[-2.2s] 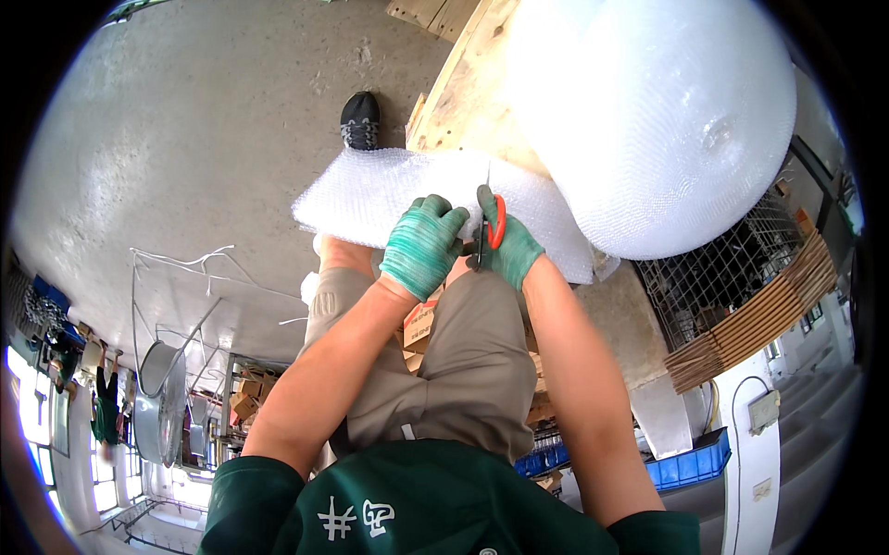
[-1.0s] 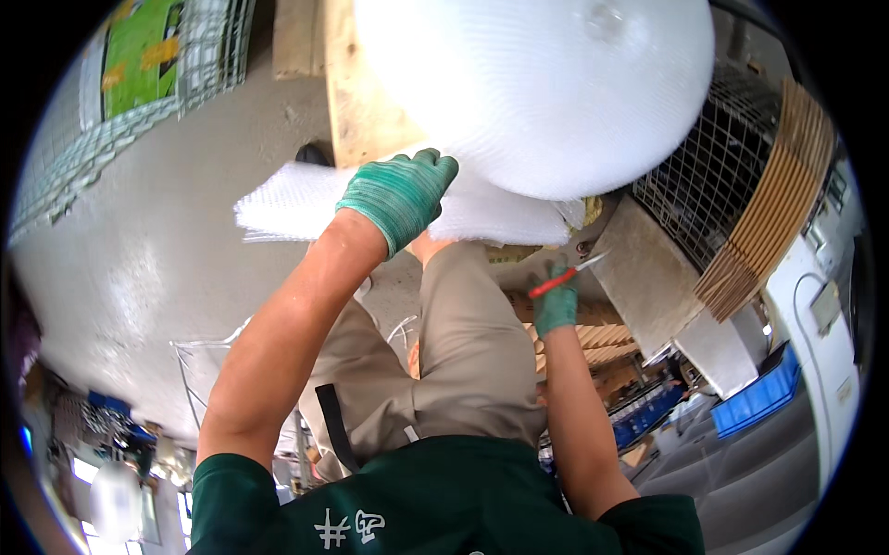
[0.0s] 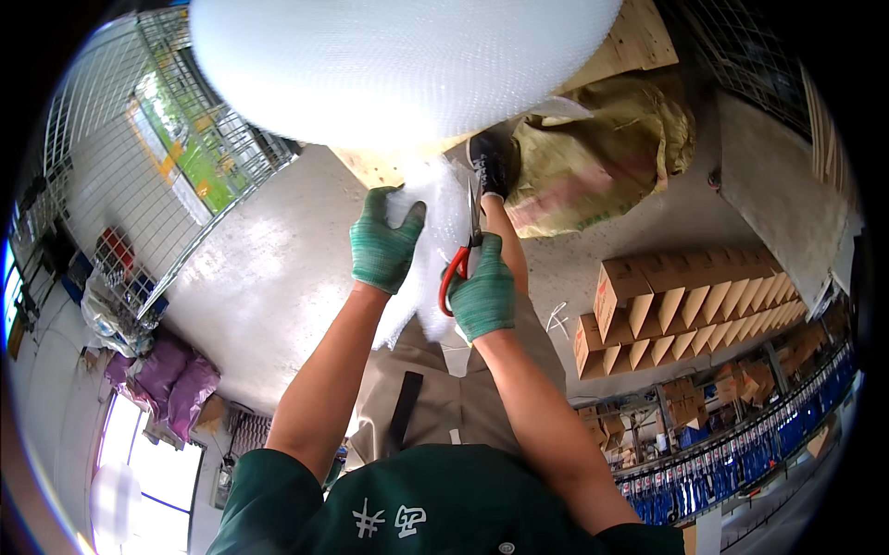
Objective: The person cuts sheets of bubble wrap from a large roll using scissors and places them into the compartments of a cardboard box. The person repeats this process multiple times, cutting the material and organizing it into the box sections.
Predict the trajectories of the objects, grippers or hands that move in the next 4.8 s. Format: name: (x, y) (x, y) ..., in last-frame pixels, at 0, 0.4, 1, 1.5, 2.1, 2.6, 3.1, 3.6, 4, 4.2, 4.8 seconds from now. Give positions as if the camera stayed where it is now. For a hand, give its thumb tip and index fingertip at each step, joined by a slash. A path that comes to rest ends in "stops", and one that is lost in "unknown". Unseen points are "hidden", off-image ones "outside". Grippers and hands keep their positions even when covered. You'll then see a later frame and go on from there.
red-handled scissors: (464, 253) (424, 266) outside outside outside outside outside outside outside hidden hidden
stack of bubble wrap sheets: (421, 250) (374, 275) (282, 243) (523, 494) (502, 545) (489, 536) (539, 524) (599, 508) (637, 466) (657, 449) (673, 446)
bubble wrap sheet: hidden hidden hidden hidden hidden hidden hidden (591, 503) (632, 485) (646, 477) (737, 416)
left hand: (421, 206)/(398, 191) (353, 269)/(359, 204) (199, 277)/(214, 207) outside/(420, 453) outside/(544, 546) (479, 541)/(514, 535) (525, 529)/(546, 526) (602, 510)/(621, 505) (639, 469)/(659, 467) (660, 451)/(675, 447) (667, 456)/(670, 453)
right hand: (455, 266)/(475, 241) (395, 286)/(427, 247) (474, 10)/outside (342, 493)/(486, 506) (472, 545)/(504, 528) (475, 536)/(490, 529) (524, 521)/(530, 518) (584, 514)/(593, 507) (627, 496)/(631, 491) (646, 483)/(650, 480) (729, 422)/(731, 423)

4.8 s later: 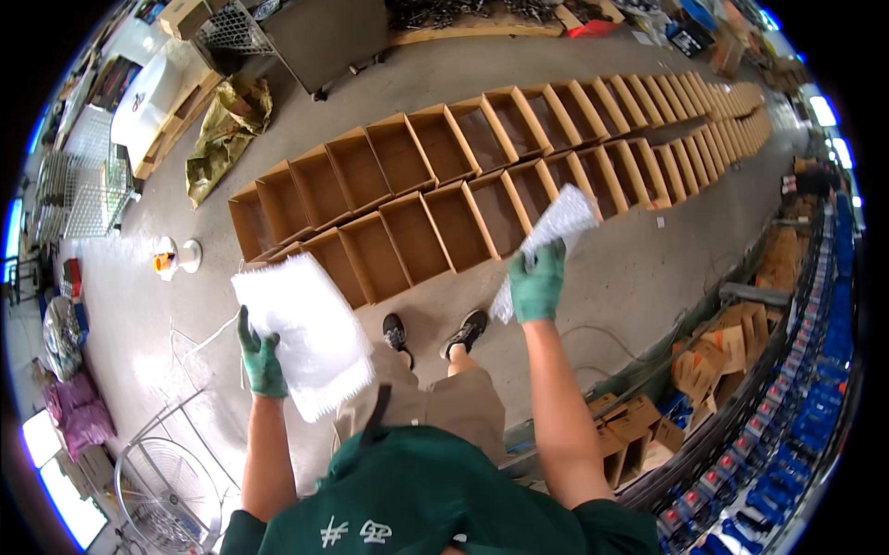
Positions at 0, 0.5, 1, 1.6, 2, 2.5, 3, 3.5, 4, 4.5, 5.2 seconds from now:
stack of bubble wrap sheets: (306, 333) (427, 271) (466, 239) (460, 236) (460, 245) (454, 239) (385, 265) (395, 267) (418, 242) (416, 248) (414, 254)
bubble wrap sheet: (547, 243) (463, 128) (467, 126) (445, 167) (445, 167) (445, 167) hidden hidden hidden hidden hidden
left hand: (278, 342)/(249, 304) (409, 283)/(386, 270) (452, 262)/(437, 249) (463, 238)/(447, 235) (467, 246)/(448, 239) (463, 254)/(461, 245) (376, 285)/(368, 282) (384, 288)/(374, 287) (420, 251)/(414, 244) (427, 248)/(412, 248) (422, 262)/(407, 258)
right hand: (517, 257)/(530, 258) (434, 141)/(439, 131) (439, 161)/(438, 157) (469, 260)/(476, 237) (475, 246)/(474, 238) (470, 246)/(471, 243) (487, 225)/(488, 220) (471, 237)/(468, 225) (426, 261)/(435, 244) (434, 250)/(435, 249) (438, 250)/(437, 246)

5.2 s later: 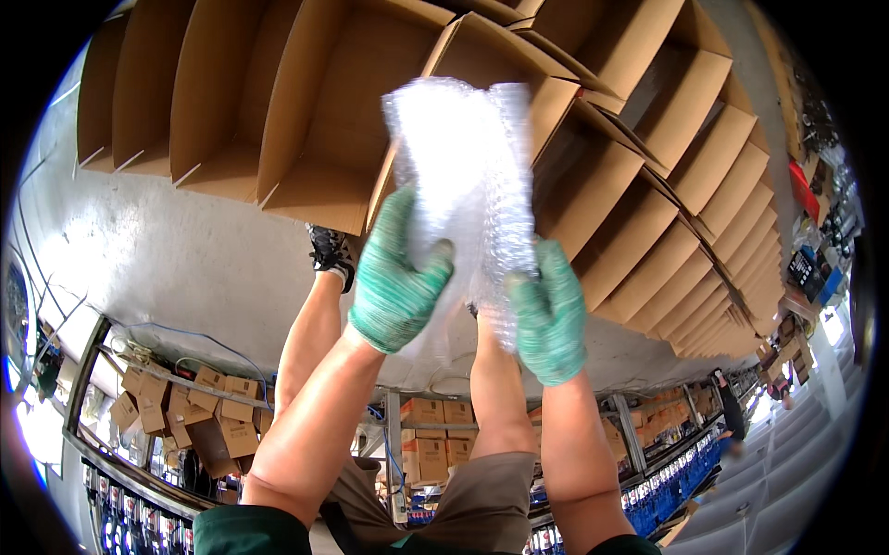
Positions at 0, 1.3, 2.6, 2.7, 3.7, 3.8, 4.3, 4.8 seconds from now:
stack of bubble wrap sheets: (444, 201) (481, 175) (483, 218) (478, 222) (180, 281) (225, 267) (348, 265) (267, 208)
bubble wrap sheet: (511, 208) (591, 6) (593, 24) stops
bubble wrap sheet: hidden hidden (527, 186) (524, 191) (457, 109) (473, 114) (459, 139) (459, 139)
left hand: (447, 245)/(420, 188) (425, 218)/(409, 166) (509, 252)/(481, 192) (503, 254)/(476, 196) (151, 341)/(129, 267) (191, 335)/(163, 256) (396, 332)/(350, 218) (283, 237)/(296, 160)
right hand: (512, 278)/(512, 251) (599, 41)/(606, 36) (528, 268)/(533, 215) (524, 268)/(531, 219) (436, 132)/(455, 116) (435, 132)/(441, 110) (361, 388)/(407, 284) (327, 274)/(351, 223)

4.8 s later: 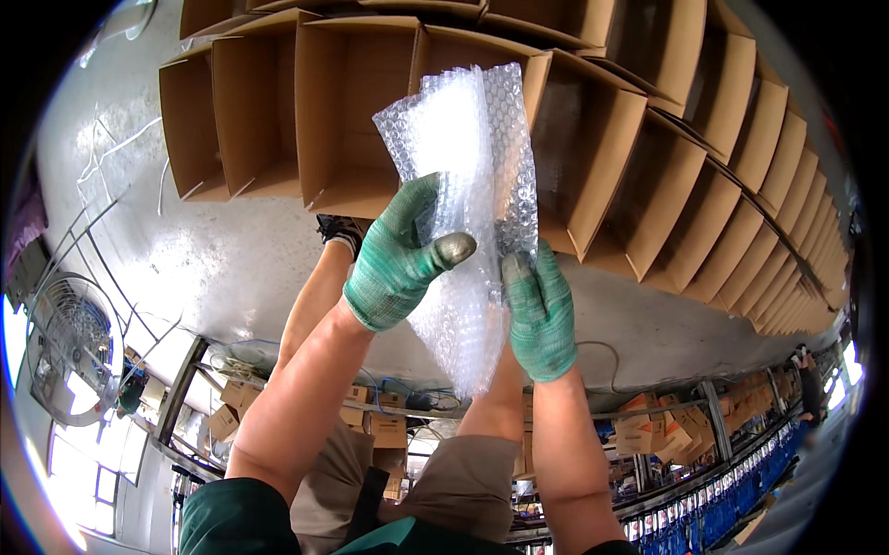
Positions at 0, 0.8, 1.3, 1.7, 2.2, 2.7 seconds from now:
stack of bubble wrap sheets: (447, 222) (384, 139) (379, 135) (400, 117) (421, 162) (367, 157)
bubble wrap sheet: (514, 173) (781, 124) outside outside stops
bubble wrap sheet: hidden hidden hidden hidden (465, 102) (681, 249)
left hand: (475, 243)/(457, 183) (340, 149)/(347, 123) (366, 166)/(375, 142) (413, 152)/(416, 127) (418, 166)/(433, 149) (332, 180)/(337, 137)
right hand: (500, 269)/(504, 230) (770, 108)/(772, 100) outside (395, 212)/(437, 112) (428, 201)/(469, 141) (651, 321)/(677, 297)

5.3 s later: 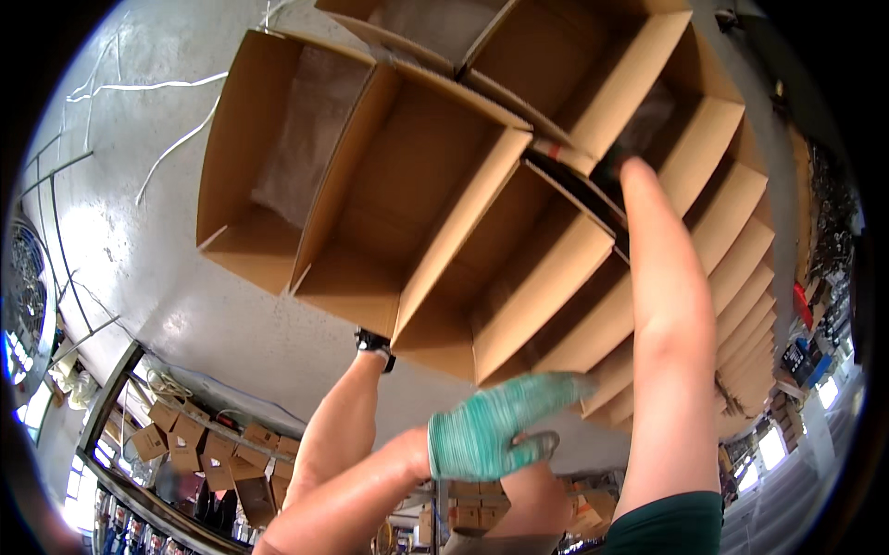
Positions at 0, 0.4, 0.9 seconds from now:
left hand: (534, 432)/(569, 374) (402, 467)/(403, 408) (224, 525)/(226, 520)
right hand: (577, 147)/(579, 127) (585, 482)/(577, 477) (532, 499)/(529, 490)

